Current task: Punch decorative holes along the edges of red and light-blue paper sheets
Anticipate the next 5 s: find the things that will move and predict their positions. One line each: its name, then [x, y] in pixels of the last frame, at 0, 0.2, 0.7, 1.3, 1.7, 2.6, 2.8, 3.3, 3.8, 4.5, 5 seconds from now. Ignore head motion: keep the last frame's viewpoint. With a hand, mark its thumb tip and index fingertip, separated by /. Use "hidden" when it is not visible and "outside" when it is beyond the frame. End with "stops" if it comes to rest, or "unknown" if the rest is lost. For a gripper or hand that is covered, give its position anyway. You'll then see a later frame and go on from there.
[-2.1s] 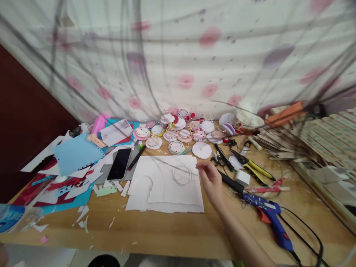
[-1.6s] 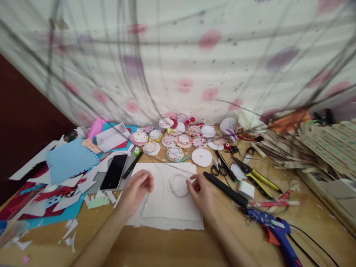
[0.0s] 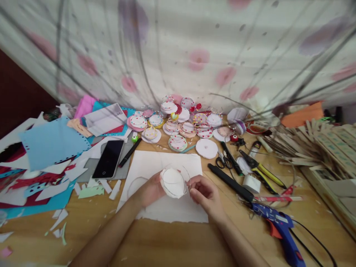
white paper disc with a strip rim: [173, 182] [173, 183] [178, 173] [175, 181] [178, 198] [175, 186] [176, 183] [173, 185] [168, 175] [168, 182] [168, 188]
left hand: [162, 175]/[178, 172] [163, 176]/[179, 174] [169, 171]/[173, 172] [169, 179]/[170, 184] [161, 198]/[175, 194] [172, 197]/[170, 192] [172, 198]/[173, 188] [171, 200]/[177, 166] [156, 165]/[174, 163] [163, 172]/[176, 168] [168, 182]/[179, 173]
right hand: [190, 188]/[188, 187] [187, 189]/[188, 187] [190, 181]/[192, 181] [186, 187]/[179, 187] [183, 200]/[182, 197] [188, 189]/[193, 196] [187, 191]/[191, 201] [193, 182]/[197, 196] [189, 173]/[190, 185] [185, 180]/[188, 191] [187, 180]/[182, 177]

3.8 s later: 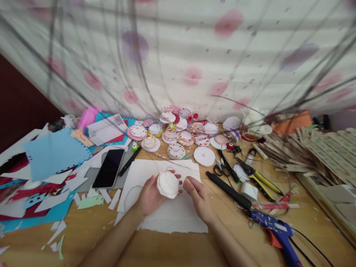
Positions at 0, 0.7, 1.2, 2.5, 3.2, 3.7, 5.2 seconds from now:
white paper disc with a strip rim: [168, 184] [167, 191] [168, 197] [173, 196] [171, 189] stops
left hand: [156, 174]/[174, 172] [163, 181]/[176, 177] [167, 190]/[179, 181] [176, 207]/[179, 182] [176, 199]/[176, 176] [176, 198]/[176, 176] [175, 210]/[176, 175]
right hand: [188, 181]/[190, 194] [184, 188]/[187, 200] [186, 188]/[181, 185] [185, 185]/[184, 189] [182, 193]/[177, 184] [182, 194]/[175, 184] [186, 193]/[183, 183]

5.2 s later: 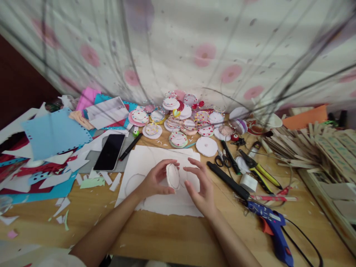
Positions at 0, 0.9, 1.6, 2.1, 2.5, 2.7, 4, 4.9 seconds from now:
white paper disc with a strip rim: [173, 177] [172, 178] [172, 175] [178, 183] [174, 185] stops
left hand: [174, 196]/[176, 163] [172, 197]/[176, 163] [173, 194]/[171, 163] [171, 199]/[179, 166] [170, 174]/[170, 170] [172, 176]/[171, 174] [119, 150]/[105, 144] [120, 148]/[106, 141]
right hand: [185, 181]/[183, 171] [180, 183]/[177, 184] [191, 168]/[187, 167] [184, 172]/[183, 180] [179, 178]/[186, 190] [179, 178]/[186, 191] [180, 175]/[181, 185] [179, 175]/[179, 183]

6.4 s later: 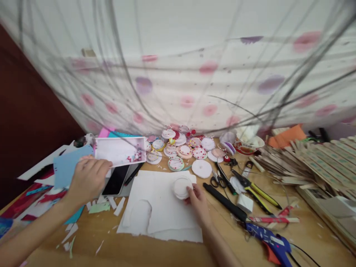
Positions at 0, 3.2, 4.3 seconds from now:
white paper disc with a strip rim: [182, 188] [207, 206] [149, 201]
shallow lavender-white box: [121, 151] [169, 237] [169, 237]
left hand: [106, 171]/[111, 167] [132, 253]/[128, 257] unknown
right hand: [188, 186]/[187, 188] [206, 211]/[204, 195] [215, 265]/outside

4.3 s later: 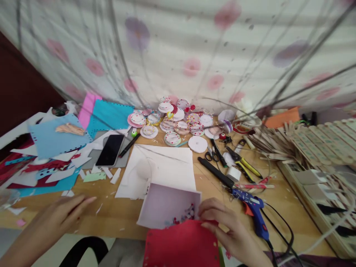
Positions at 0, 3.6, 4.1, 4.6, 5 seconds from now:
red paper sheet with punched edges: [181, 247] [178, 239] [178, 224] [173, 200] [184, 219]
small green craft punch: [134, 133] [134, 133] [134, 133] [142, 133] [151, 134]

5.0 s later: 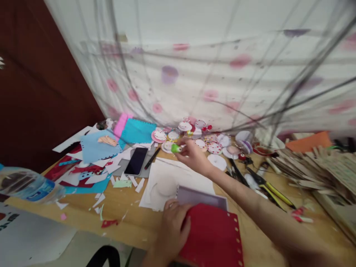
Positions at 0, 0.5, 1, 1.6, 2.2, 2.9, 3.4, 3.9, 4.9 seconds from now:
red paper sheet with punched edges: [211, 236] [206, 233] [199, 232] [198, 233] [199, 225] [203, 236] [202, 237] [201, 237] [203, 234]
small green craft punch: [176, 148] [220, 198] [209, 205] [198, 196] [202, 188] [201, 195] [201, 198] [199, 199] [199, 201]
left hand: [186, 217]/[195, 208] [187, 207]/[187, 198] [185, 207]/[187, 206] [184, 204]/[186, 208] [185, 199]/[186, 204] [187, 205]/[187, 212] [187, 204]/[188, 210] [187, 203]/[190, 205] [194, 213]/[189, 191]
right hand: [175, 154]/[175, 145] [216, 208]/[213, 191] [206, 215]/[203, 201] [200, 204]/[192, 193] [198, 201]/[195, 185] [204, 206]/[197, 194] [204, 209]/[195, 197] [200, 211]/[193, 201] [200, 213]/[195, 204]

